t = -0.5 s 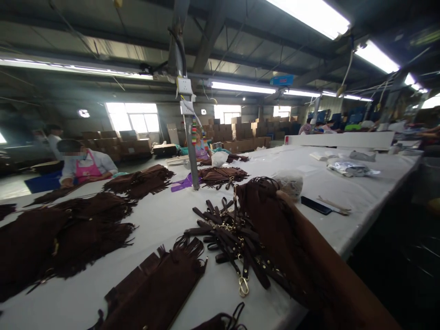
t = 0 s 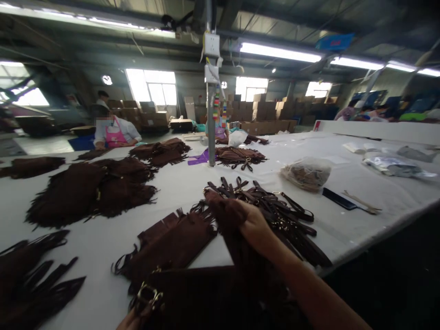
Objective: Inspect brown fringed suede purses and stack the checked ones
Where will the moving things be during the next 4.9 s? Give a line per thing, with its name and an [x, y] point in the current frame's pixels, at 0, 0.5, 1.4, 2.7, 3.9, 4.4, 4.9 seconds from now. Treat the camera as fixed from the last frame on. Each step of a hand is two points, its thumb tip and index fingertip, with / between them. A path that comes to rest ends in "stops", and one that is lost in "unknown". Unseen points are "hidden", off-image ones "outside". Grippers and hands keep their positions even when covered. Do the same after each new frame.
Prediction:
brown fringed suede purse with wrist strap: [192, 298] [197, 304] outside [206, 315] [244, 250] [276, 104] [241, 118]
brown fringed suede purse: [237, 237] [224, 270] outside [264, 179] [236, 196] [206, 224] [209, 232]
left hand: [153, 299]/[158, 296] [158, 298]/[169, 287] outside/[142, 303] [194, 300]/[193, 269] [177, 228]/[190, 218] [266, 104]/[263, 110] [232, 82]/[235, 102]
right hand: [210, 231]/[205, 225] [219, 277]/[214, 249] [241, 318]/[228, 315] [275, 165]/[274, 166] [255, 212]/[251, 213] [221, 232]/[215, 229] [222, 232]/[216, 230]

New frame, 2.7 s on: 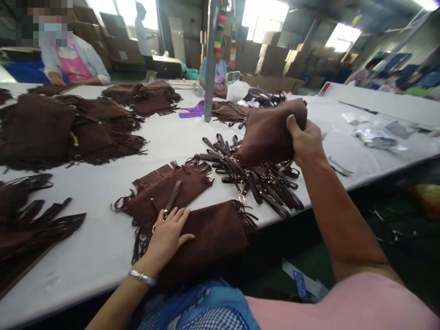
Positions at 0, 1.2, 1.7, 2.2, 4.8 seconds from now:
brown fringed suede purse with wrist strap: [203, 240] [253, 191] [324, 14] [263, 41] hidden
brown fringed suede purse: [270, 134] [239, 149] [203, 177] [206, 183] hidden
left hand: [193, 231]/[191, 211] [182, 169]/[198, 158] [312, 8]/[300, 27] outside/[260, 8] unknown
right hand: [288, 118]/[284, 121] [258, 165]/[252, 167] [217, 184]/[211, 182] [218, 185]/[212, 183] [182, 186]/[175, 186]

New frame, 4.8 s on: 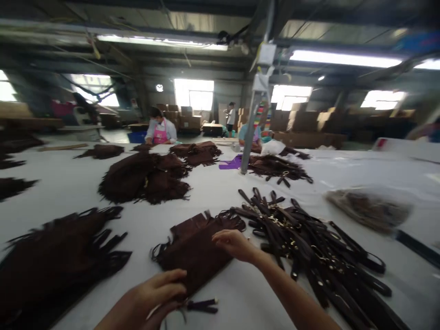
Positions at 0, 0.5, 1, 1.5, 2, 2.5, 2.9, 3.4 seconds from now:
brown fringed suede purse: [197, 250] [197, 250] [197, 250] [197, 250] [197, 250] [197, 250] [197, 250] [185, 253]
brown fringed suede purse: [62, 252] [62, 252] [53, 230] [154, 226] [174, 277] outside [66, 303] [59, 295]
right hand: [218, 245]/[212, 243] [175, 259]/[170, 260] [177, 255]/[172, 255] [168, 251]/[168, 228] [178, 271]/[184, 254] [128, 297]/[135, 279] [214, 275]/[206, 260] [203, 236]/[204, 231]

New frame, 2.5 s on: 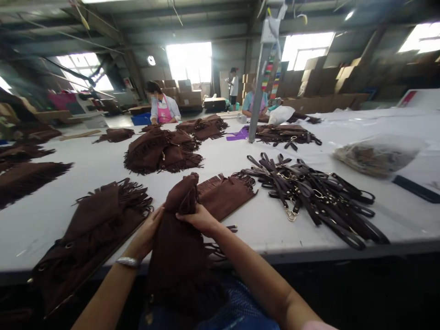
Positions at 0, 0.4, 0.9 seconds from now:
brown fringed suede purse: [223, 195] [223, 195] [211, 191]
brown fringed suede purse: [179, 243] [138, 222] [130, 220]
left hand: [161, 206]/[169, 201] [133, 202]/[118, 191] [162, 217]/[160, 208]
right hand: [178, 214]/[178, 209] [232, 213]/[225, 204] [222, 183]/[222, 182]

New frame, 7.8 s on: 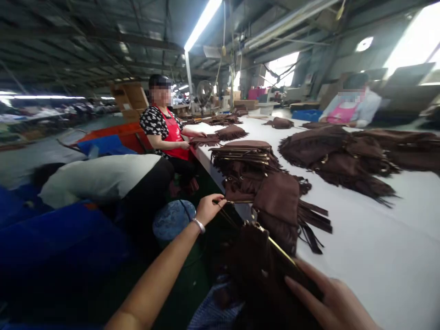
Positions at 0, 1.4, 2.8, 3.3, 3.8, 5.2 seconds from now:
brown fringed suede purse: [265, 275] outside [356, 286] [382, 329] outside outside
left hand: [228, 201]/[226, 199] [285, 277]/[279, 237] [294, 277]/[295, 266] [243, 237]/[239, 253] [243, 244]/[244, 224] [238, 238]/[231, 248]
right hand: [287, 285]/[280, 274] [427, 326]/outside unknown

